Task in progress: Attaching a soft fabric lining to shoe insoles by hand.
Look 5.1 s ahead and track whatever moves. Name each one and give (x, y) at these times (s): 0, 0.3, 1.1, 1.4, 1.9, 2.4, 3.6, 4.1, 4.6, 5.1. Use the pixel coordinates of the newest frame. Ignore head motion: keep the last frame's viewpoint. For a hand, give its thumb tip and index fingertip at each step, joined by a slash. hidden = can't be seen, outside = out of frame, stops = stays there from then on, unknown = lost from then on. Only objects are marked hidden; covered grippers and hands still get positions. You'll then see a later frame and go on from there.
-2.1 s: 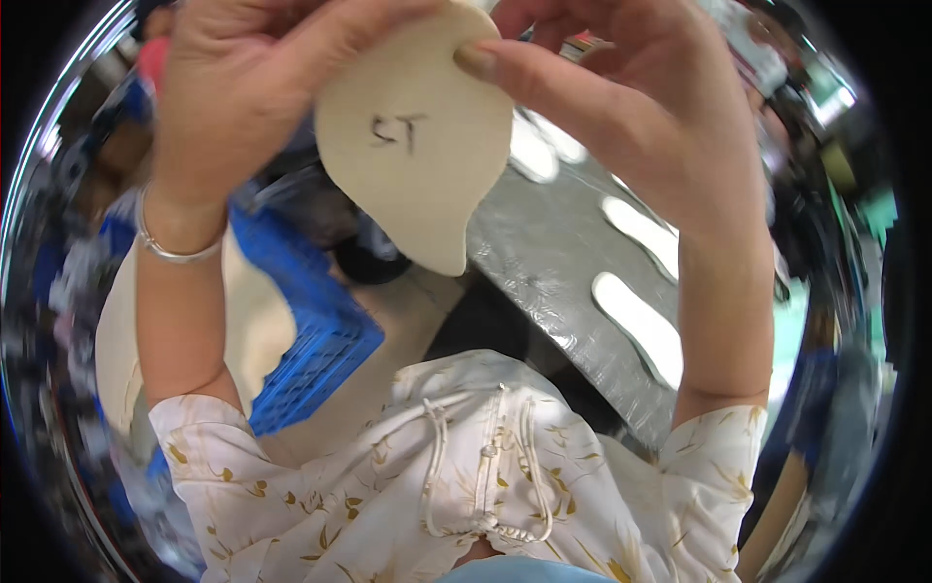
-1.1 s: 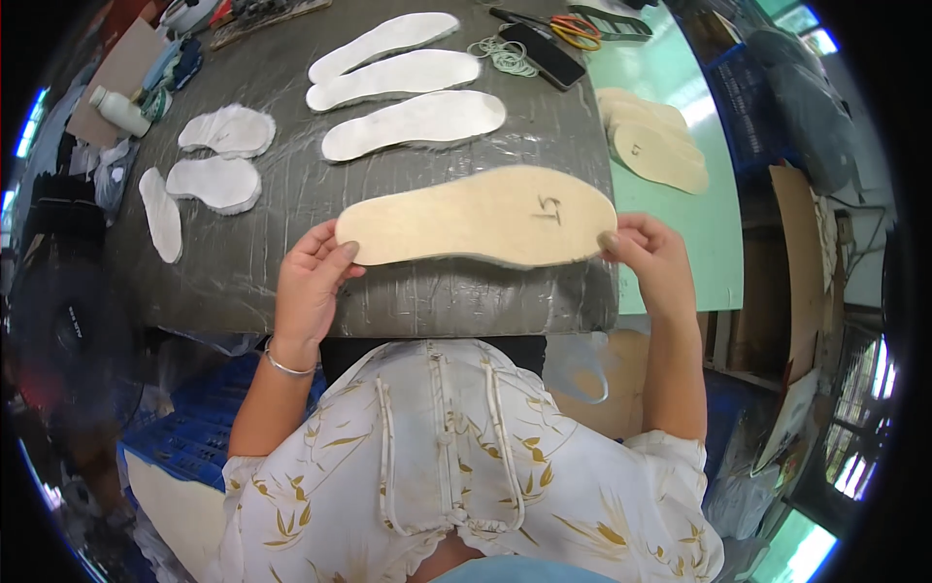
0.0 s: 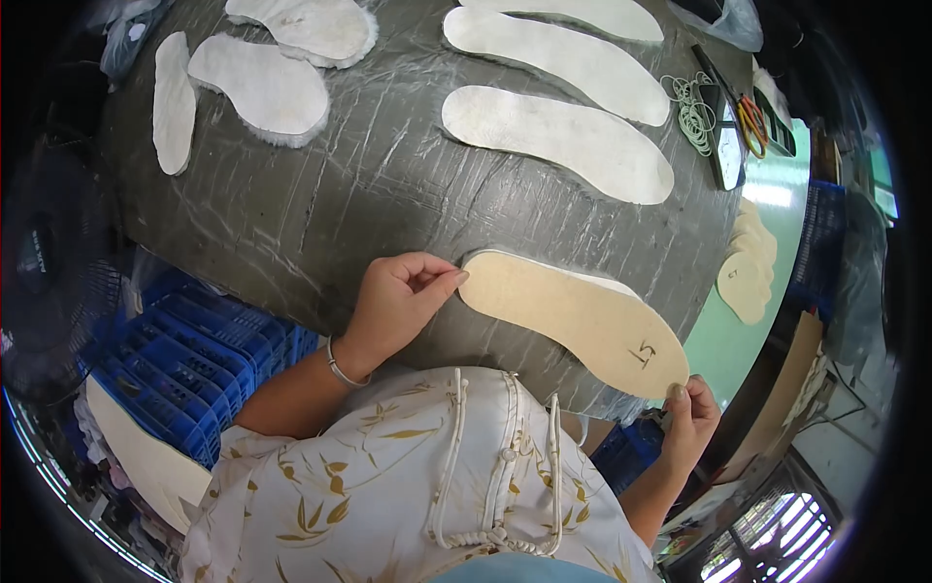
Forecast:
beige foam insole marked 5T: (580, 316) (576, 316) (567, 323) (560, 327) (554, 328) (551, 324) (525, 282) (596, 304) (616, 300) (665, 311)
white furry insole lining: (582, 275) (582, 275) (582, 275) (582, 275) (582, 275) (582, 275) hidden hidden (610, 298) (625, 297)
left hand: (459, 280)/(455, 277) (460, 279)/(458, 277) (435, 287)/(433, 286) (428, 292)/(428, 291) (400, 290)/(400, 291) (391, 280)/(389, 283) (417, 260)/(415, 235) (593, 341)/(639, 320) (599, 320)/(645, 302) (645, 308)/(658, 291)
right hand: (676, 388)/(672, 389) (676, 386)/(672, 389) (660, 385)/(661, 380) (651, 383)/(651, 374) (642, 369)/(640, 366) (637, 362)/(636, 359) (660, 338)/(638, 350) (655, 339)/(638, 329) (661, 345)/(651, 330) (665, 339)/(687, 313)

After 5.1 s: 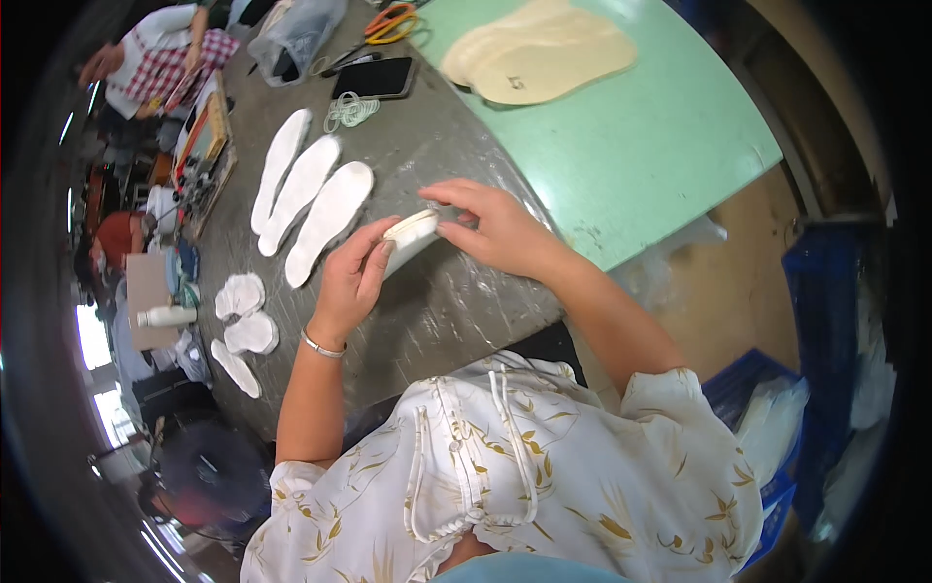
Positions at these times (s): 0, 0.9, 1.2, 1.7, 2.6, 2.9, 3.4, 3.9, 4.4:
beige foam insole marked 5T: (408, 224) (398, 248) (401, 251) (397, 264) (405, 251) (369, 219) (302, 241) (299, 239) (287, 228)
white furry insole lining: (408, 246) (410, 262) (413, 263) (404, 275) (412, 265) (385, 251) (307, 258) (306, 254) (312, 269)
left hand: (388, 247)/(395, 223) (384, 283)/(377, 255) (380, 294)/(352, 259) (375, 298)/(348, 268) (399, 292)/(366, 248) (357, 245)/(363, 234) (278, 248)/(283, 227) (267, 252)/(271, 232) (271, 264)/(276, 237)
right hand: (447, 228)/(428, 197) (478, 234)/(461, 206) (485, 229)/(470, 210) (497, 226)/(484, 209) (484, 248)/(475, 221) (451, 223)/(446, 160) (375, 298)/(370, 264) (396, 295)/(385, 280) (318, 276)/(307, 261)

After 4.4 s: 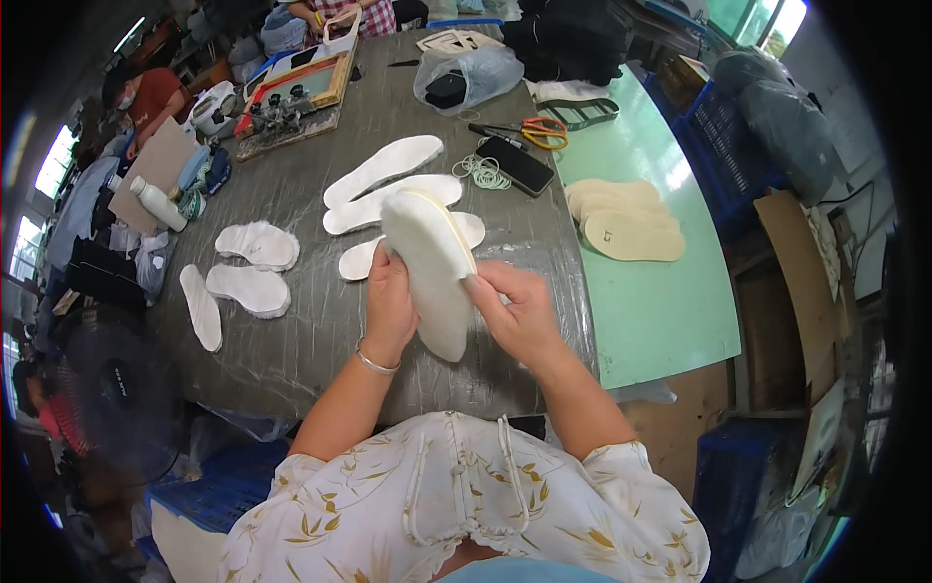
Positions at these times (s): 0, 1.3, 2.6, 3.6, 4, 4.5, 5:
beige foam insole marked 5T: (449, 233) (476, 314) (488, 311) (472, 309) (480, 270) (635, 234) (614, 248)
white furry insole lining: (430, 277) (472, 330) (468, 334) (464, 330) (479, 311) (636, 250) hidden
left hand: (392, 247)/(412, 229) (470, 316)/(463, 319) (492, 308)/(484, 313) (462, 321)/(462, 320) (467, 309)/(472, 296) (449, 336)/(449, 313) (275, 337)/(268, 326)
right hand: (467, 289)/(458, 271) (513, 318)/(515, 307) (506, 321)/(509, 314) (503, 324)/(508, 307) (501, 334)/(506, 286) (634, 282)/(640, 248) (584, 273)/(582, 259)

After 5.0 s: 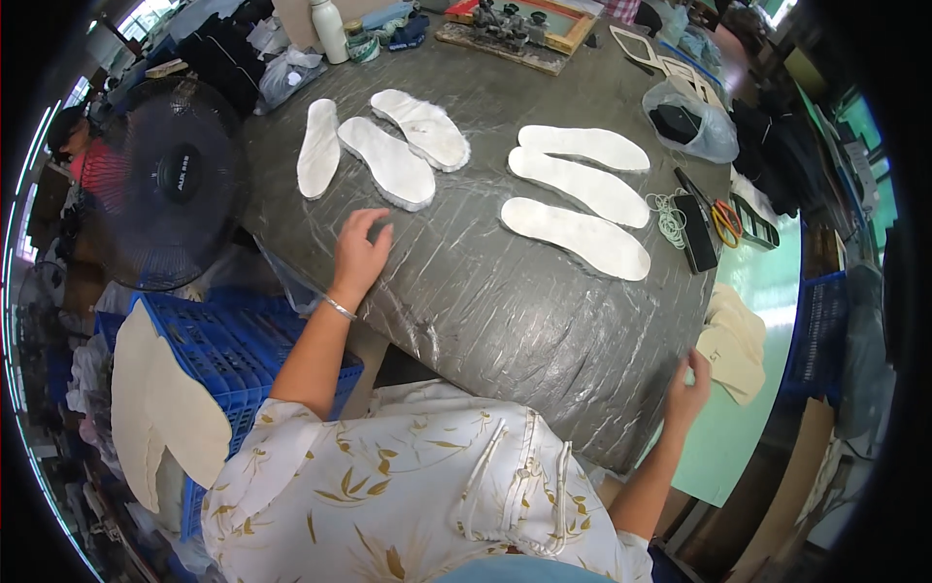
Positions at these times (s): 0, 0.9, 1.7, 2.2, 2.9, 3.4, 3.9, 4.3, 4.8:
white furry insole lining: (319, 149) (293, 172) (559, 316) (575, 352) stops
beige foam insole marked 5T: hidden hidden (182, 414) (182, 414) (178, 364) (81, 368) (33, 355) (408, 329) (643, 295)
left hand: (385, 229)/(384, 213) (278, 203)/(282, 205) (438, 365)/(433, 341) (230, 427)/(221, 423) (163, 354)/(169, 357) (44, 392)/(44, 391) (27, 292)/(20, 283) (446, 298)/(467, 168) (500, 291)/(512, 272)
right hand: (686, 362)/(692, 349) (478, 293)/(479, 288) (624, 372)/(629, 382) (657, 311)/(660, 313) (258, 385)/(231, 374) (236, 408)/(224, 408) (200, 354)/(174, 321) (480, 282)/(471, 224) (718, 343)/(737, 309)

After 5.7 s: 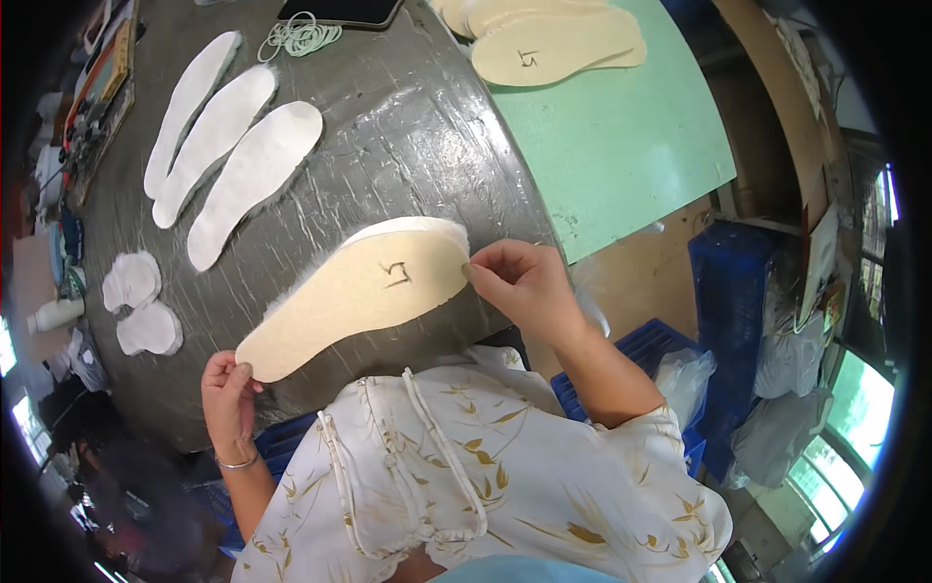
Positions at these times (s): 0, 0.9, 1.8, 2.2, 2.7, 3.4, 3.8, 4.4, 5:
white furry insole lining: (386, 229) (386, 229) (386, 229) (386, 229) (386, 229) (284, 300) (228, 290) (254, 243) (263, 240)
beige foam insole marked 5T: (357, 299) (357, 290) (368, 297) (371, 303) (387, 306) (337, 308) (308, 297) (319, 295) (325, 306)
left hand: (243, 366)/(238, 356) (242, 356)/(239, 350) (267, 360)/(262, 351) (277, 361)/(270, 353) (296, 354)/(289, 349) (288, 327)/(284, 322) (223, 314)/(209, 299) (279, 240)/(255, 235) (263, 224)/(270, 226)
right hand: (470, 270)/(471, 273) (464, 263)/(464, 268) (483, 260)/(482, 262) (496, 254)/(494, 259) (512, 247)/(512, 257) (305, 307)/(284, 290) (274, 264)/(266, 251) (286, 256)/(278, 247) (291, 264)/(279, 256)

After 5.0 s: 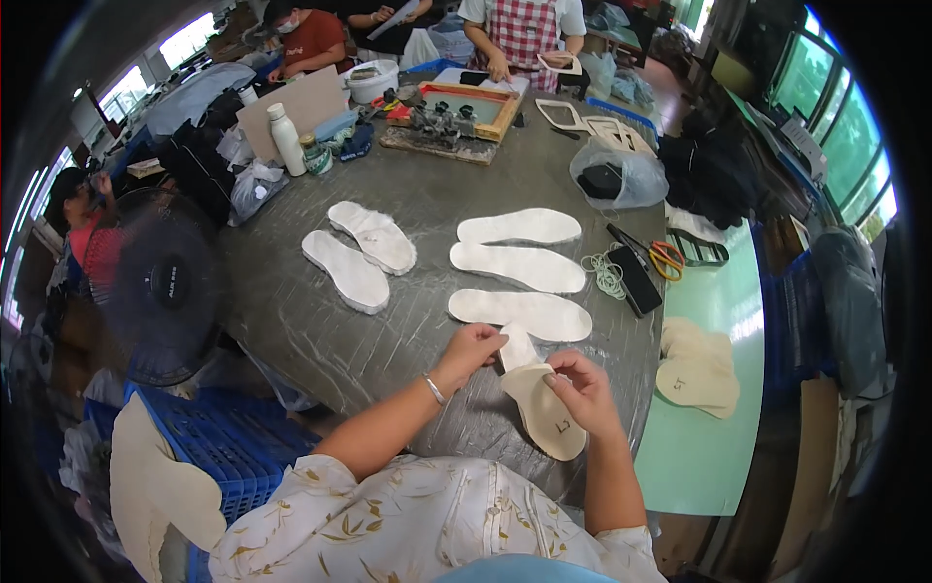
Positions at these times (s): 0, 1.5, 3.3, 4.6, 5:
white furry insole lining: (518, 350) (574, 325) (561, 336) (572, 359) (569, 350)
beige foam insole marked 5T: (545, 411) (556, 373) (538, 357) (517, 363) (516, 352)
left hand: (502, 337)/(500, 341) (534, 341)/(546, 322) (521, 345)/(530, 325) (491, 334)/(503, 322) (496, 323)/(503, 309)
right hand: (547, 379)/(545, 370) (583, 359)/(585, 346) (557, 366)/(564, 354) (545, 380)/(551, 374) (537, 381)/(548, 373)

